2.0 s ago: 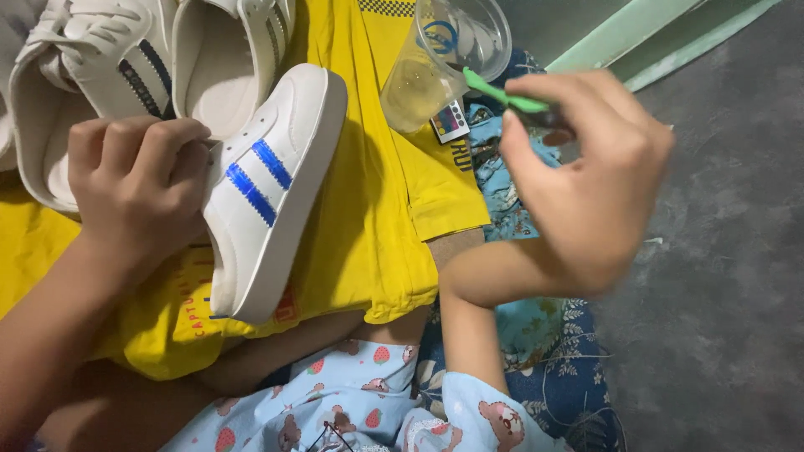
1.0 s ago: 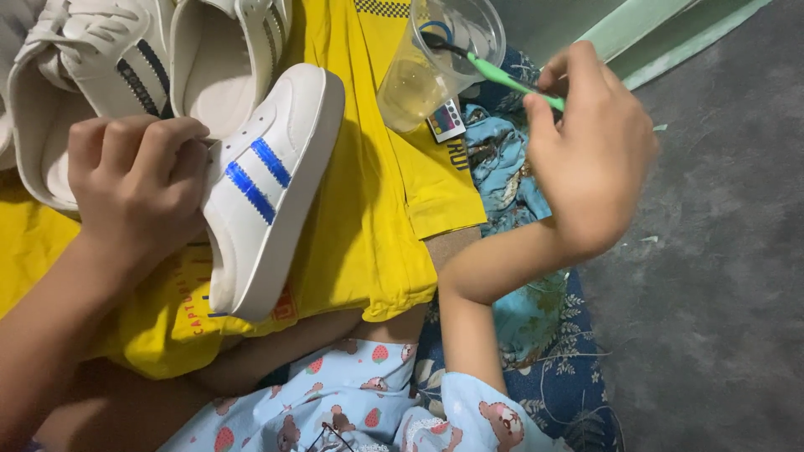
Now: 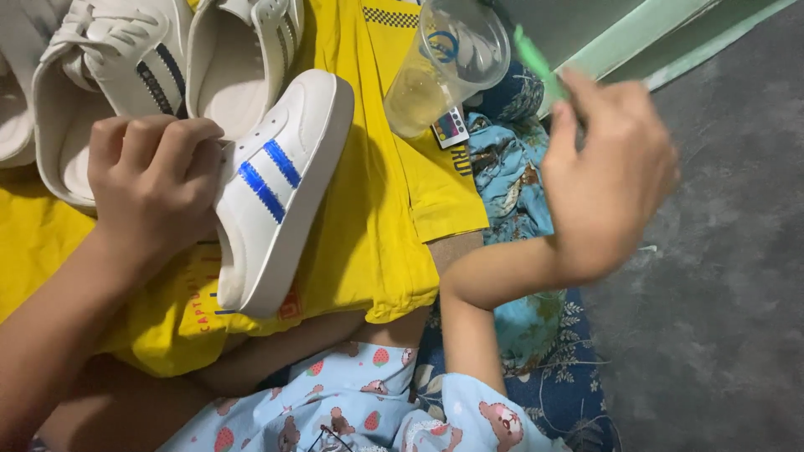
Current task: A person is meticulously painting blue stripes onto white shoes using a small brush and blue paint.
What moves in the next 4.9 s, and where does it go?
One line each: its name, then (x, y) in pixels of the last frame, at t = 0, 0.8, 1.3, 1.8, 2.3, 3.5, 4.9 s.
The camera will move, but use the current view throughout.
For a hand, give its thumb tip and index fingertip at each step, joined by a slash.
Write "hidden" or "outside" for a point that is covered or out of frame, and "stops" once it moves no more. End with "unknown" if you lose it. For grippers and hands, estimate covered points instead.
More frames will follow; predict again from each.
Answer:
green and black toothbrush: (538, 63) (534, 60) (391, 218) (369, 217) (378, 195) (372, 210) (379, 206)
left hand: (217, 132)/(209, 138) (212, 130)/(203, 136) (204, 123)/(197, 141) (210, 121)/(201, 136) (215, 119)/(204, 131) (212, 114)/(203, 134) (221, 116)/(211, 135)
right hand: (555, 108)/(552, 78) (560, 110)/(584, 67) (416, 231)/(413, 220) (392, 222)/(387, 214) (394, 210)/(389, 197) (401, 217)/(405, 202) (401, 211)/(412, 198)

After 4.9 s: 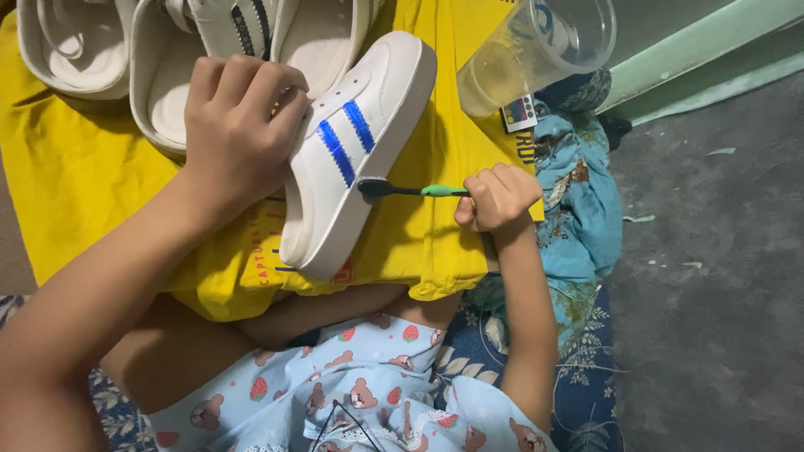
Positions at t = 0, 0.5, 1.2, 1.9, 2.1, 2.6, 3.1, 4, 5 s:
left hand: (304, 80)/(292, 99) (301, 79)/(289, 100) (305, 79)/(288, 100) (302, 77)/(289, 99) (301, 77)/(288, 99) (295, 79)/(287, 101) (312, 77)/(292, 93) (309, 93)/(289, 103) (325, 115)/(312, 88)

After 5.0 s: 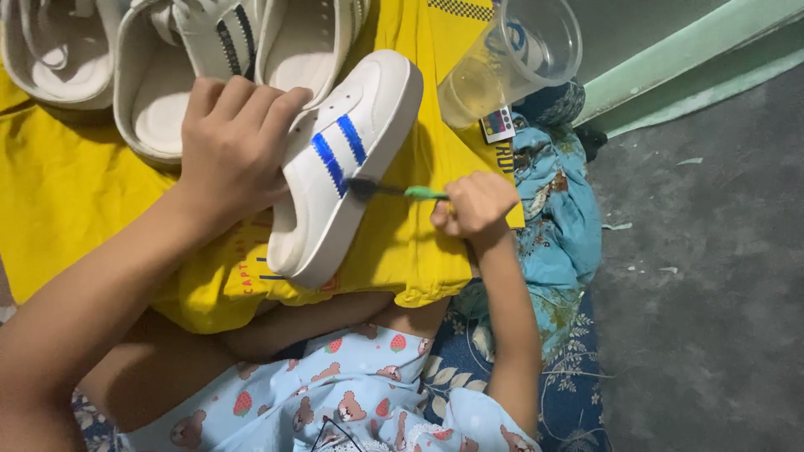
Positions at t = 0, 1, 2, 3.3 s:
green and black toothbrush: (425, 192) (439, 170) (431, 179) (449, 157)
left hand: (316, 121)/(303, 95) (455, 425)/(458, 357) outside/(413, 425) outside
right hand: (446, 202)/(453, 195) (453, 189)/(461, 180) (449, 197)/(459, 190) (459, 177)/(461, 178)

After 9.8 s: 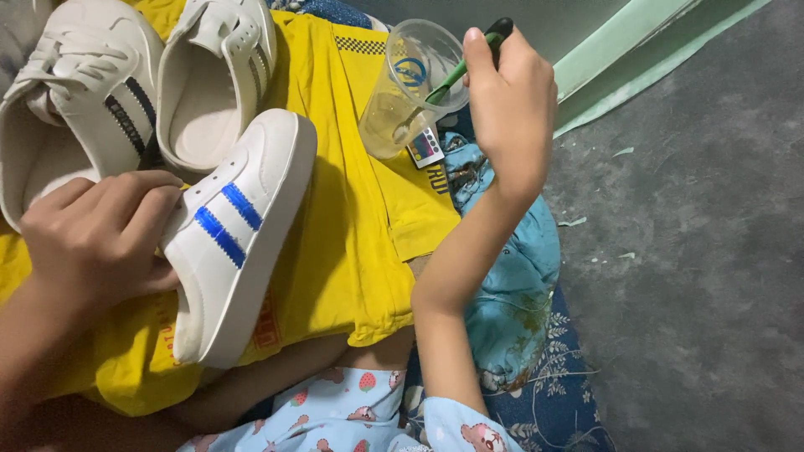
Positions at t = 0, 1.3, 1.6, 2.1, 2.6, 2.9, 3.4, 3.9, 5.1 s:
green and black toothbrush: (445, 87) (457, 88) (468, 80) (498, 68) (519, 89) (476, 132) (460, 122) (478, 110) (348, 271)
left hand: (204, 218)/(164, 202) (189, 208)/(164, 204) (189, 211)/(163, 202) (184, 208)/(164, 205) (178, 201)/(167, 202) (177, 206)/(169, 201) (180, 197)/(168, 199) (182, 200)/(168, 200) (186, 184)/(155, 191)
right hand: (477, 37)/(481, 82) (501, 36)/(497, 77) (520, 24)/(524, 79) (579, 18)/(546, 60) (596, 64)/(562, 79) (493, 144)/(482, 127) (472, 156)/(470, 153) (508, 130)/(490, 110) (385, 293)/(372, 268)

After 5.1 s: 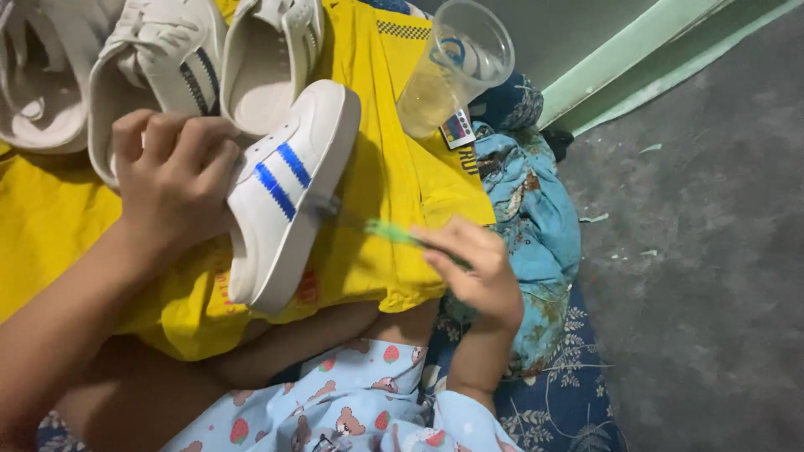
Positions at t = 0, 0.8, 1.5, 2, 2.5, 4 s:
white shoe with blue stripes: (290, 195) (290, 195) (288, 195) (290, 196) (287, 195) (327, 178)
green and black toothbrush: (392, 232) (402, 182) (377, 224) (403, 203) (402, 198) (473, 184)
left hand: (250, 143)/(224, 149) (244, 137)/(227, 148) (238, 133)/(225, 142) (279, 178)/(229, 152) (211, 163)/(198, 158) (276, 216)/(271, 205)
right hand: (425, 255)/(414, 230) (416, 206)/(415, 186) (399, 233)/(392, 216) (413, 226)/(412, 211) (414, 218)/(413, 201) (474, 213)/(462, 197)

